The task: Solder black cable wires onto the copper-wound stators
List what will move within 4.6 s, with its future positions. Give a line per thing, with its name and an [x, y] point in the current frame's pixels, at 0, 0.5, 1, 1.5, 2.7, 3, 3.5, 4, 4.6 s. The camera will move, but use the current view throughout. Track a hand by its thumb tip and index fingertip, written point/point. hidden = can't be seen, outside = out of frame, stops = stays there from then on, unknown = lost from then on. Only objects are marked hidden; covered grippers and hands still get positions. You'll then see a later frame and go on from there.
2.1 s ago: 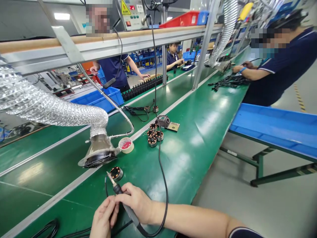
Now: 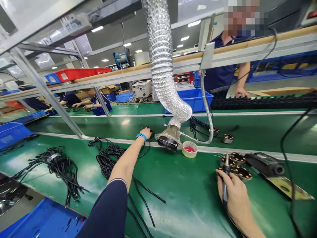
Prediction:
soldering iron: [226, 182] [218, 186] [202, 200] [188, 190] [187, 188] [187, 188] [186, 188] [186, 187] [190, 187]
copper-wound stator: [148, 130] [112, 133] stops
copper-wound stator: [151, 132] [115, 134] stops
copper-wound stator: [221, 173] [209, 180] [189, 192] [183, 189] [178, 185] [178, 185] [177, 184] [176, 182] [181, 182]
coiled black cable: [113, 153] [124, 155] stops
thin solder wire: [141, 124] [135, 148] [124, 151] [148, 153] [150, 151] [151, 151] [150, 152] [149, 150] [152, 149]
left hand: [155, 132]/[152, 130] [133, 171]/[135, 172] [137, 197]/[138, 187] [166, 174]/[166, 176] [170, 175]/[167, 180] [172, 178]/[170, 182] [172, 180]/[171, 182] [169, 167]/[170, 175] [166, 180]/[165, 178]
right hand: [219, 178]/[217, 170] [208, 182]/[206, 174] [189, 198]/[191, 186] [182, 196]/[181, 184] [177, 190]/[178, 181] [178, 190]/[178, 181] [178, 190]/[179, 181] [176, 189]/[176, 180] [179, 186]/[181, 178]

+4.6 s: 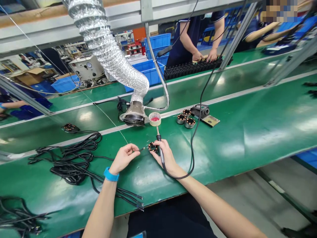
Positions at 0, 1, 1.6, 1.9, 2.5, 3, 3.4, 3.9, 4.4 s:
soldering iron: [160, 147] [146, 145] [144, 144] [154, 143] [157, 150] [162, 148] [161, 148] [143, 145] [143, 144]
copper-wound stator: [154, 147] [141, 147] [140, 147] [143, 148] [143, 148] [143, 148] [143, 148] [138, 146] [138, 146]
coiled black cable: [73, 172] [69, 170] [71, 170] [72, 170] [73, 169] [72, 169] [72, 169] [70, 168] [68, 167]
thin solder wire: [119, 132] [113, 130] [113, 132] [111, 133] [112, 135] [112, 135] [112, 135] [112, 132] [112, 130]
left hand: [141, 152]/[140, 151] [138, 148]/[138, 148] [136, 146]/[136, 150] [135, 145]/[135, 148] stops
right hand: [153, 151]/[153, 144] [137, 147]/[137, 142] [139, 146]/[135, 142] [148, 141]/[145, 135] [149, 146]/[144, 149] [153, 142]/[147, 145] [152, 143]/[147, 146] [139, 144]/[133, 139] [139, 144]/[133, 139]

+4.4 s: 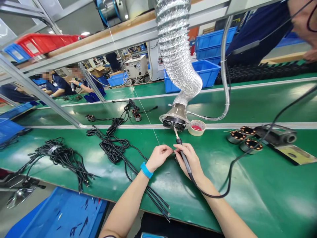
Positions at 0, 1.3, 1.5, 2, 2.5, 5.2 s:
soldering iron: [183, 153] [189, 156] [208, 166] [206, 168] [210, 169] hidden
copper-wound stator: [176, 154] [181, 157] [184, 158] [184, 158] [184, 158] hidden
right hand: [177, 152]/[173, 145] [183, 153]/[181, 145] [195, 154]/[189, 155] [194, 157]/[185, 161] [199, 157]/[189, 160] unknown

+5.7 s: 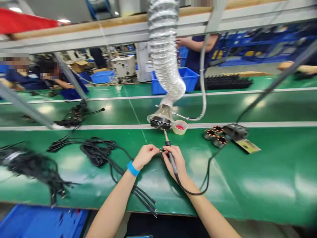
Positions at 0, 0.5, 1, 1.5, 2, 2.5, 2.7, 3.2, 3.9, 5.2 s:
soldering iron: [170, 155] [178, 155] [174, 155] [175, 157] [193, 171] [192, 171] [192, 170] [196, 170] [195, 170] [176, 156]
copper-wound stator: [164, 153] [167, 156] [166, 155] [166, 154] [167, 155] [167, 155] [167, 155] [167, 155] [167, 155] [171, 155]
coiled black cable: [98, 151] [102, 151] stops
right hand: [166, 153]/[164, 147] [172, 152]/[171, 147] [169, 154]/[168, 145] [170, 155]/[169, 147] [184, 161]/[176, 162] [183, 161]/[175, 163] [183, 161]/[175, 163] [186, 160]/[177, 161] [186, 160]/[178, 161] [170, 159]/[170, 148]

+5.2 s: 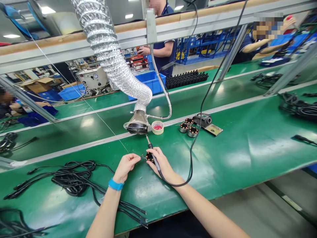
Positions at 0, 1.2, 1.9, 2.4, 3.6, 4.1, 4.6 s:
soldering iron: [154, 157] [171, 153] [189, 140] [159, 164] [157, 159] stops
copper-wound stator: [150, 157] [141, 150] [131, 138] stops
copper-wound stator: [193, 132] [193, 132] [187, 136] [155, 162] [153, 158] [153, 160] [151, 160]
thin solder wire: [119, 139] [121, 146] [113, 146] [88, 156] [106, 152] [118, 140] [116, 141]
left hand: [141, 157]/[139, 160] [135, 148]/[135, 148] [123, 159]/[127, 162] [115, 198]/[116, 200] [133, 176]/[134, 176] [146, 156]/[146, 161] [145, 156]/[145, 160]
right hand: [150, 162]/[147, 151] [166, 152]/[164, 143] [185, 139]/[183, 133] [156, 168]/[151, 160] [151, 163]/[149, 153] stops

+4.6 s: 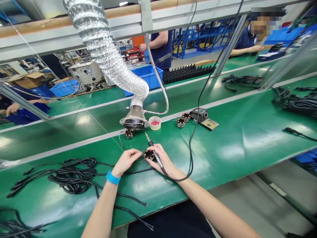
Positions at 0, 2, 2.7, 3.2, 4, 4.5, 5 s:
soldering iron: [155, 153] [160, 151] [151, 148] [154, 146] [152, 149] [150, 149] [149, 151]
copper-wound stator: [149, 155] [148, 152] [142, 154] [142, 157] [141, 156] [145, 152] [144, 153]
coiled black cable: [75, 177] [61, 183] [67, 179] [56, 183] [59, 182] [71, 177] [73, 177]
thin solder wire: [113, 138] [110, 123] [110, 130] [118, 124] [108, 135] [109, 137] [115, 138]
left hand: [142, 152]/[143, 155] [152, 174]/[147, 173] [141, 151]/[143, 150] [142, 149]/[144, 147] [142, 152]/[142, 150] [141, 151]/[141, 153] [144, 155]/[144, 157]
right hand: [149, 159]/[147, 150] [148, 151]/[151, 143] [144, 148]/[143, 141] [143, 148]/[147, 138] [141, 150]/[145, 142] [143, 151]/[143, 144] [143, 152]/[141, 145]

